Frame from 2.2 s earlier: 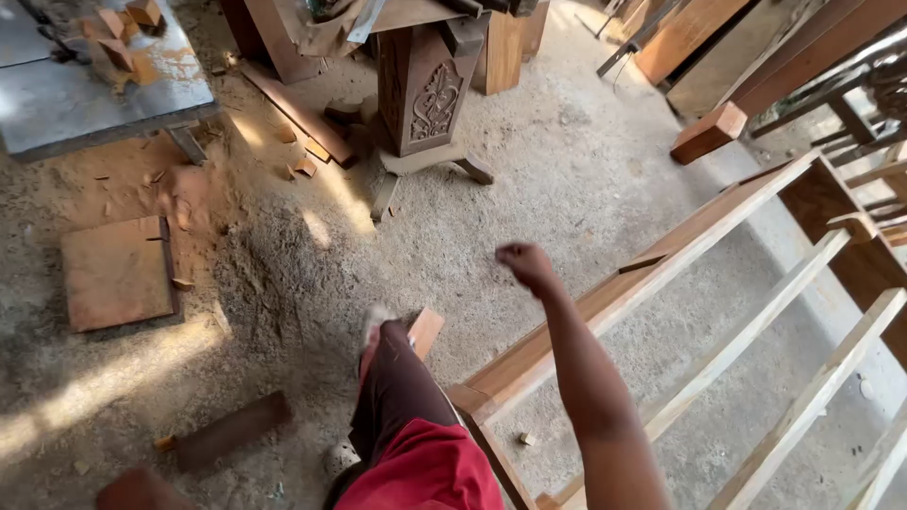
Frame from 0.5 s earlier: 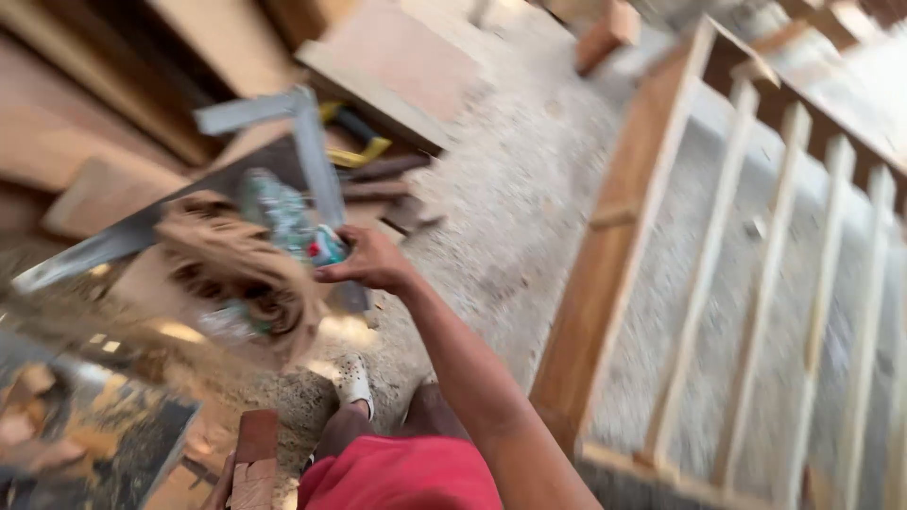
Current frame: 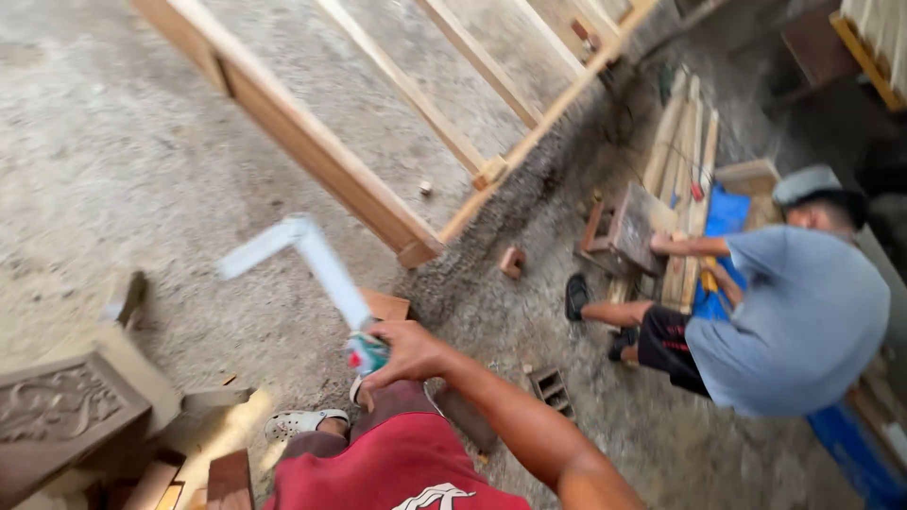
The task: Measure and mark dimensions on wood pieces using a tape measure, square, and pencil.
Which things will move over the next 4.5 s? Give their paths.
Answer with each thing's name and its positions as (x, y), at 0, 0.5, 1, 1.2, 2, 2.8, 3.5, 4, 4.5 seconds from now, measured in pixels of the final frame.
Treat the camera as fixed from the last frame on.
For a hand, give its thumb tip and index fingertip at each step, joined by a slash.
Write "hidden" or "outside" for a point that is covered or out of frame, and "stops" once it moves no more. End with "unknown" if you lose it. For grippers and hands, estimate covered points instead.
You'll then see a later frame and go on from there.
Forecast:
dark brown wooden plank: hidden (328, 287) (394, 180) (397, 163) (463, 147) (490, 140) (479, 117) stops
metal try square: (323, 262) (608, 251) (618, 265) (621, 218) (616, 183) (615, 148) hidden hidden hidden
teal and red tape measure: (366, 353) (585, 292) (606, 295) (606, 249) (622, 219) (636, 185) hidden hidden hidden
notched pinkish wood block: (513, 261) (513, 261) (513, 261) (513, 261) (513, 261) (513, 261) (513, 261) (356, 439) (390, 378)
right hand: (367, 387)/(361, 348) (582, 300)/(579, 301) (602, 293)/(598, 297) (605, 254)/(600, 259) (622, 220)/(617, 224) (640, 187)/(628, 189) unknown

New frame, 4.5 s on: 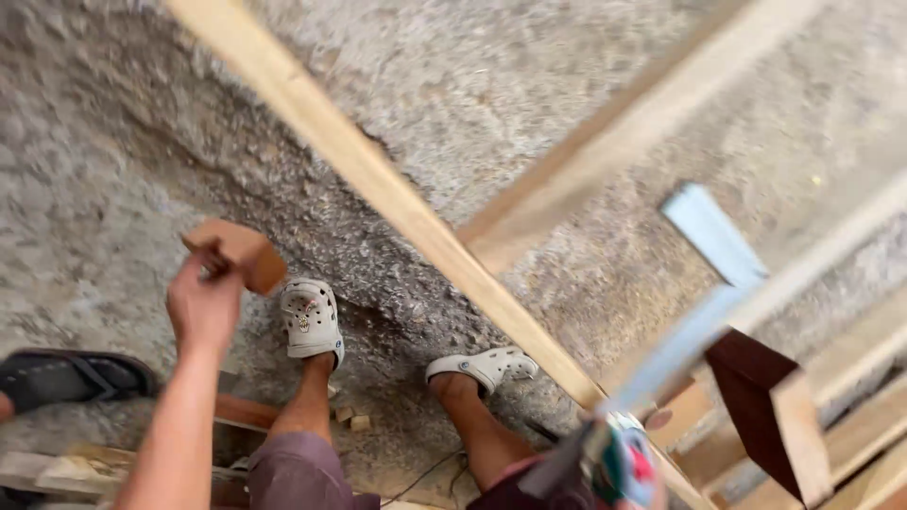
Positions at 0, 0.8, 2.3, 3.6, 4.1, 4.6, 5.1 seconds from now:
dark brown wooden plank: (772, 418) (772, 418) (772, 418) (767, 420) (797, 406) (866, 396) (866, 396)
metal try square: hidden (658, 358) outside outside outside (833, 421) (869, 429)
teal and red tape measure: hidden (605, 471) outside outside outside outside outside
notched pinkish wood block: (235, 252) (659, 366) (594, 374) stops
left hand: (248, 268)/(217, 246) (585, 349)/(556, 313) (773, 479)/(814, 421) (803, 431)/(796, 391) (826, 403)/(825, 364) (872, 438)/(895, 426) (860, 448)/(875, 420)

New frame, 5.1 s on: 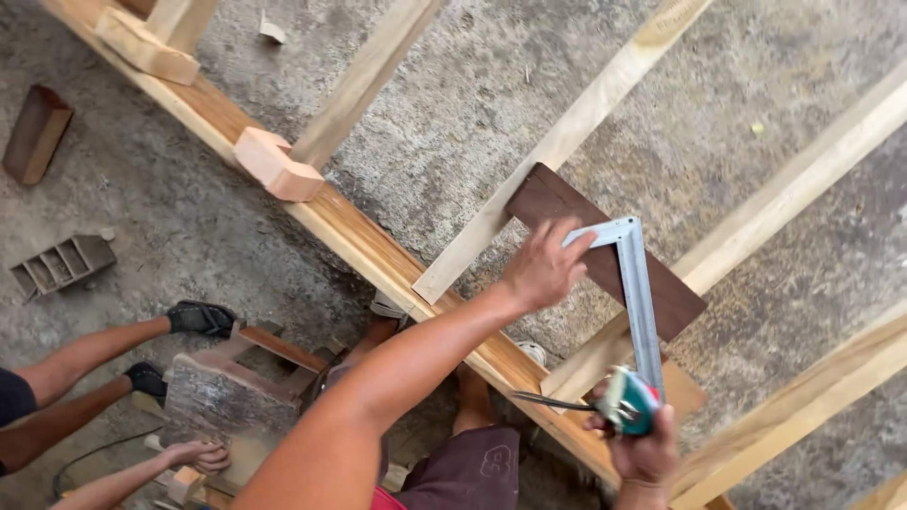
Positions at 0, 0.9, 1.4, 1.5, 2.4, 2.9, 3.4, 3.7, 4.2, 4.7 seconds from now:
teal and red tape measure: (629, 402) (466, 261) (377, 251) (397, 275) (496, 366) (486, 351) (480, 342) stops
left hand: (577, 269)/(589, 242) (428, 287)/(430, 250) (358, 238)/(373, 223) (386, 258)/(397, 246) (484, 283)/(485, 289) (497, 291)/(500, 284) (499, 275)/(502, 283) (502, 271)/(506, 281) (506, 277)/(509, 279) (497, 273)/(500, 278)
right hand: (656, 409)/(614, 369) (473, 255)/(474, 245) (357, 278)/(380, 219) (373, 294)/(399, 241) (417, 321)/(456, 305) (402, 300)/(451, 296) (408, 301)/(455, 295) stops

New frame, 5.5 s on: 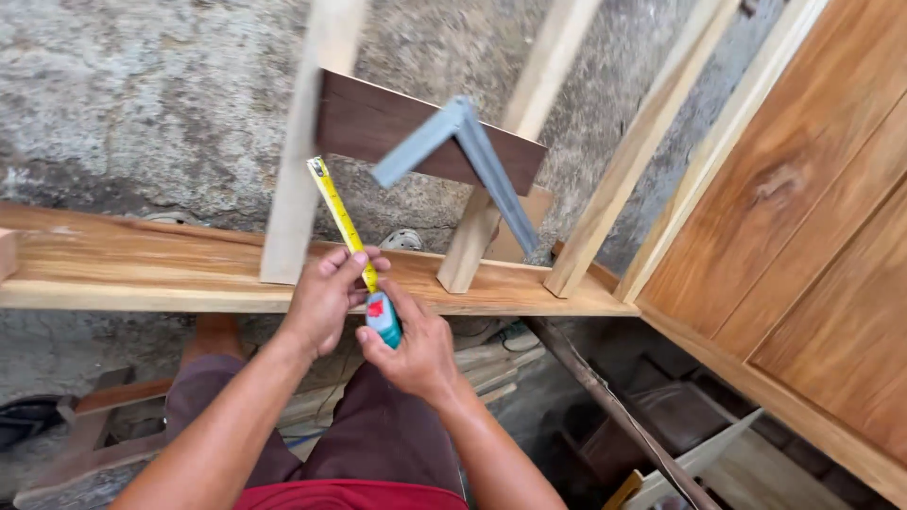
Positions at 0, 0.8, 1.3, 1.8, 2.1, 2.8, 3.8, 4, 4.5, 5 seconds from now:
dark brown wooden plank: (425, 133) (425, 133) (425, 133) (425, 133) (398, 160) (378, 173) (393, 130) (380, 113) stops
metal try square: (482, 156) (495, 213) (572, 267) (580, 271) stops
teal and red tape measure: (383, 319) (381, 330) (398, 342) (236, 192) (258, 195) (248, 217) (388, 268) (398, 280) (417, 264) (397, 261)
short wooden pencil: hidden hidden hidden hidden hidden hidden (490, 235) (501, 232) (497, 187) (518, 197)
left hand: (360, 257)/(374, 254) (379, 278)/(383, 280) (403, 295)/(402, 300) (233, 122)/(234, 129) (261, 128)/(268, 132) (246, 156)/(255, 162) (404, 217)/(397, 230) (412, 231)/(403, 245) (418, 223)/(403, 238) (418, 212)/(407, 223)
right hand: (361, 336)/(381, 283) (510, 293)/(524, 283) (553, 330)/(581, 313) (505, 224)/(521, 204) (462, 213)/(487, 180) (462, 234)/(477, 217) (467, 229)/(491, 202) (481, 224)/(493, 198) (482, 177)/(481, 168) (516, 170)/(501, 161)

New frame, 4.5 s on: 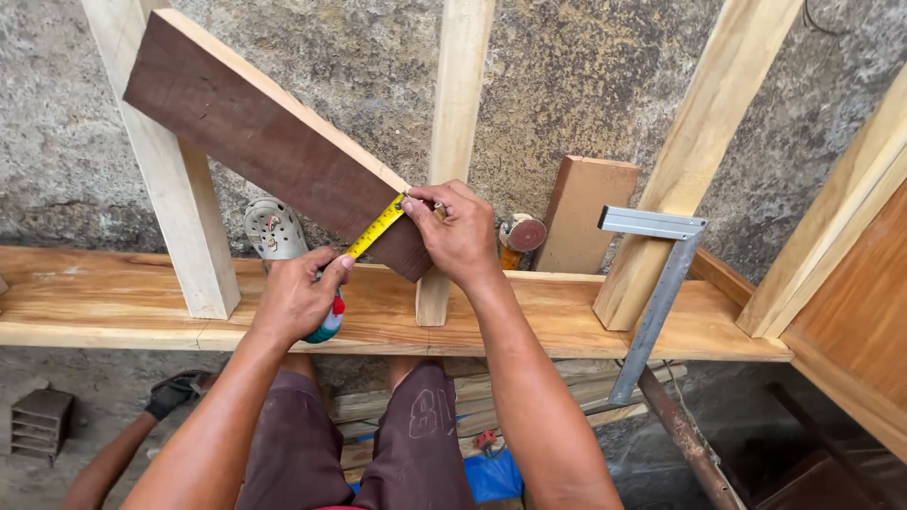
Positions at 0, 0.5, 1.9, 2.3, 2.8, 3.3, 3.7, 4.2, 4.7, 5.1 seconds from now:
teal and red tape measure: (326, 315) (317, 305) (322, 304) (324, 305) (325, 301) (315, 301) (183, 371) (140, 339) (152, 307) (141, 291)
short wooden pencil: (439, 208) (462, 223) (409, 256) (407, 249) (399, 245) (399, 241) (370, 306) (278, 327) (300, 331) (303, 327)
left hand: (347, 257)/(343, 270) (345, 244)/(341, 256) (343, 249)/(345, 243) (344, 246)/(347, 248) (348, 241)/(351, 250) (338, 240)/(344, 243) (196, 302)/(198, 303) (163, 278)/(163, 275) (200, 256)/(202, 237) (204, 252)/(206, 237)
right hand: (411, 199)/(415, 184) (454, 186)/(442, 172) (397, 249)/(406, 241) (394, 241)/(402, 236) (387, 235)/(396, 233) (388, 232)/(394, 232) (357, 293)/(339, 283) (277, 324)/(272, 307) (300, 336)/(295, 297) (305, 333)/(300, 291)

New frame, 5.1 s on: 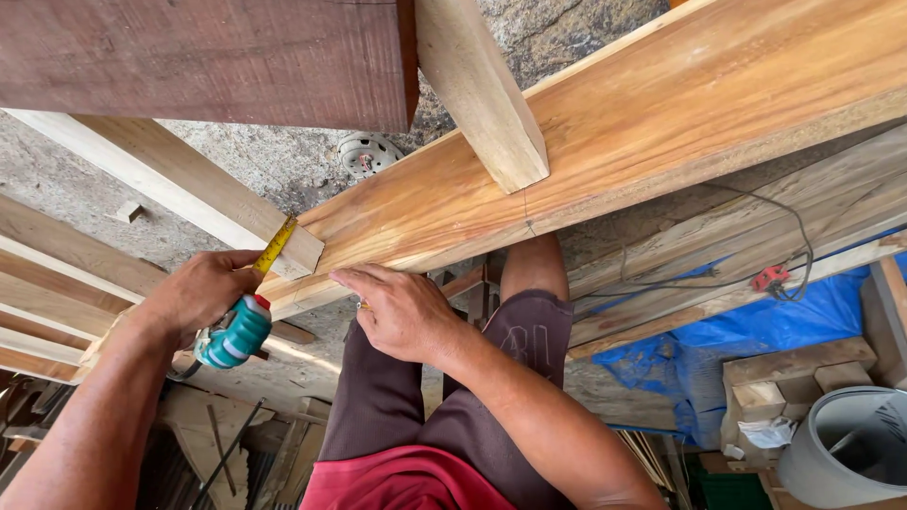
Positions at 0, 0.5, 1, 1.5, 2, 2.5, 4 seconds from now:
teal and red tape measure: (235, 333) (215, 324) (230, 320) (249, 322) (259, 325) (281, 311) (298, 299)
left hand: (256, 275)/(263, 260) (256, 272)/(269, 267) (260, 268)/(272, 260) (273, 263)/(276, 251) (279, 262)/(279, 242) (293, 251)/(281, 247) (293, 234)/(295, 229)
right hand: (366, 307)/(334, 267) (319, 318)/(295, 265) (303, 293)/(306, 237) (328, 220)/(313, 215) (321, 227)/(314, 224) (327, 236)/(320, 230) (324, 189)/(324, 162)

